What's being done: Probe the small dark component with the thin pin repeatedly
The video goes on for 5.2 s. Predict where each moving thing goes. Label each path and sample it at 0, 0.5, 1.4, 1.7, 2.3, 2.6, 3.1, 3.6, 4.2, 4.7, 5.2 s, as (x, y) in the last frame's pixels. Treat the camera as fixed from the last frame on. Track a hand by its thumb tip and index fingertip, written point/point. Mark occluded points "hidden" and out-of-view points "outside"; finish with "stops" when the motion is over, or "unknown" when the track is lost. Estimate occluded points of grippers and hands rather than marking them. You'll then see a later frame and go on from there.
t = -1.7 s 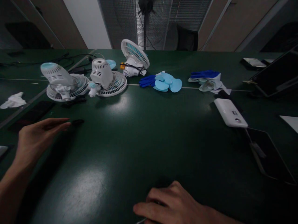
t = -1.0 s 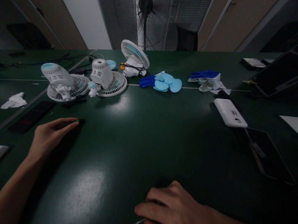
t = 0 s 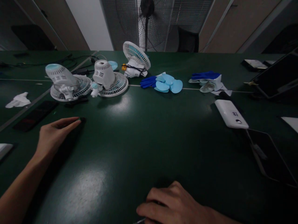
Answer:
small black plastic component: (82, 121) (91, 121) (141, 160) (141, 160) (140, 159) (140, 161) (113, 137) (85, 126) stops
thin metal pin tool: (141, 222) (141, 221) (158, 164) (156, 162) (155, 162) (153, 162) (158, 159) stops
tiny green circuit board: hidden hidden (147, 159) (147, 159) (147, 160) hidden hidden hidden hidden (81, 121) (89, 123)
left hand: (81, 122)/(76, 119) (90, 126)/(90, 121) (147, 164)/(152, 158) (146, 164)/(151, 159) (147, 165)/(152, 160) (147, 165)/(151, 160) (112, 141)/(118, 136) (82, 131)/(84, 121) (76, 125)/(73, 123) (82, 125)/(81, 120) (90, 126)/(90, 121)
right hand: (145, 221)/(139, 213) (144, 221)/(139, 212) (165, 165)/(161, 166) (164, 164)/(159, 164) (162, 164)/(156, 164) (160, 165)/(155, 164) (165, 162)/(160, 161) stops

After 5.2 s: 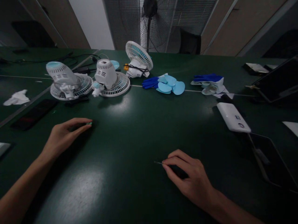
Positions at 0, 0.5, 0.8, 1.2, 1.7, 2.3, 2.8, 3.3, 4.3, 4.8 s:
small black plastic component: (88, 125) (88, 125) (88, 125) (88, 125) (88, 125) (90, 123) (91, 125) (151, 164) (143, 167) (142, 167)
thin metal pin tool: (160, 163) (160, 163) (160, 164) (159, 163) (159, 164) (159, 164) (159, 164) (160, 165) (158, 168) (155, 168)
tiny green circuit board: (90, 123) (86, 124) (87, 123) hidden hidden hidden hidden hidden (149, 167) (146, 166)
left hand: (92, 127)/(91, 121) (89, 126)/(88, 121) (89, 126)/(88, 121) (89, 125)/(87, 122) (86, 132)/(90, 124) (91, 126)/(90, 120) (90, 128)/(91, 123) (146, 172)/(155, 169) (150, 171)/(153, 166) (149, 171)/(152, 166)
right hand: (167, 165)/(163, 165) (167, 165)/(163, 166) (167, 166)/(163, 166) (167, 166)/(163, 166) (167, 167)/(163, 167) (166, 167)/(162, 167) (167, 167)/(163, 167) (167, 167)/(163, 167) (166, 170)/(160, 170) (163, 169)/(158, 170)

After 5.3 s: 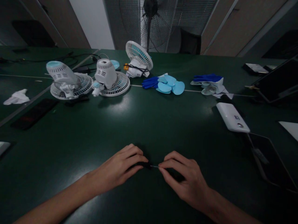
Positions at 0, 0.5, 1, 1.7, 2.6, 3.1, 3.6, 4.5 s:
small black plastic component: (143, 165) (89, 123) (85, 123) (88, 124) stops
left hand: (141, 167)/(150, 164) (89, 126)/(91, 120) (80, 127)/(80, 123) (85, 125)/(85, 120) (86, 125)/(86, 121) (86, 128)/(89, 123) (87, 129)/(88, 124) (80, 123)/(81, 115)

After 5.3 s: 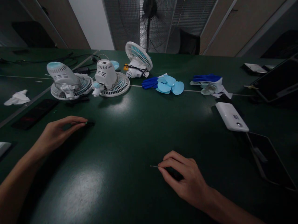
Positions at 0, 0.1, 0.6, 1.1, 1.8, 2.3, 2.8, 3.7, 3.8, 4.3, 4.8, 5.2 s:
small black plastic component: (88, 124) (88, 124) (88, 124) (88, 124) (90, 123) (95, 123) (144, 165) (143, 164) (143, 164) (142, 164) (143, 163) (141, 166)
tiny green circuit board: (86, 123) (87, 125) (88, 123) hidden hidden hidden (149, 165) (149, 164) stops
left hand: (84, 128)/(86, 121) (85, 129)/(87, 123) (87, 127)/(88, 121) (87, 125)/(87, 120) (89, 123)/(87, 121) (96, 123)/(95, 122) (151, 171)/(153, 165) (147, 170)/(152, 163) (147, 168)/(151, 162) (145, 170)/(150, 163) (146, 168)/(150, 164) (151, 173)/(154, 168)

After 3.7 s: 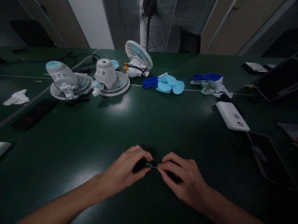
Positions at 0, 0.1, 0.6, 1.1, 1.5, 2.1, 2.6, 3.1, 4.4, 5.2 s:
small black plastic component: (144, 164) (144, 164) (143, 164) (143, 163) (142, 166) (141, 166) (142, 165) (145, 165) hidden (75, 119)
thin metal pin tool: (155, 167) (155, 167) (157, 166) (157, 165) (154, 166) (154, 166) (154, 167) (154, 159) (164, 152) (163, 152)
left hand: (147, 170)/(152, 163) (147, 168)/(152, 162) (146, 170)/(151, 163) (146, 168)/(150, 163) (151, 173)/(155, 167) (152, 170)/(154, 168) (152, 172)/(152, 167) (152, 174)/(155, 161) (148, 181)/(152, 178) (76, 125)/(74, 121)
right hand: (163, 169)/(158, 171) (163, 170)/(159, 171) (165, 168)/(160, 169) (164, 166)/(160, 168) (161, 168)/(156, 167) (160, 168)/(156, 169) (159, 168)/(157, 171) (158, 162)/(155, 164) (169, 155)/(166, 157) (168, 156)/(165, 158)

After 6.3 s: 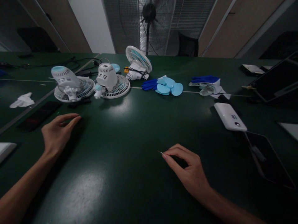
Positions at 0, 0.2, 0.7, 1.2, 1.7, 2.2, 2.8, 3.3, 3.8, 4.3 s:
small black plastic component: (79, 119) (81, 120) (78, 120) (79, 120) (79, 118) (125, 135) (143, 160) (142, 161) (145, 162) (96, 125)
thin metal pin tool: (161, 152) (161, 152) (161, 153) (161, 153) (161, 153) (159, 156) (157, 161) (149, 164) (156, 161) (156, 159)
left hand: (81, 119)/(77, 115) (83, 120)/(79, 115) (79, 120)/(75, 116) (79, 121)/(74, 118) (80, 119)/(77, 116) (122, 141)/(126, 137) (148, 164)/(153, 156) (148, 164)/(152, 159) (145, 166)/(153, 161) (97, 128)/(100, 122)
right hand: (166, 157)/(163, 159) (166, 156)/(163, 158) (166, 157)/(163, 159) (165, 157)/(163, 159) (165, 157)/(162, 159) (164, 159)/(160, 160) (163, 163)/(158, 162) (157, 166)/(152, 165) (162, 163)/(157, 162) (163, 162)/(158, 161)

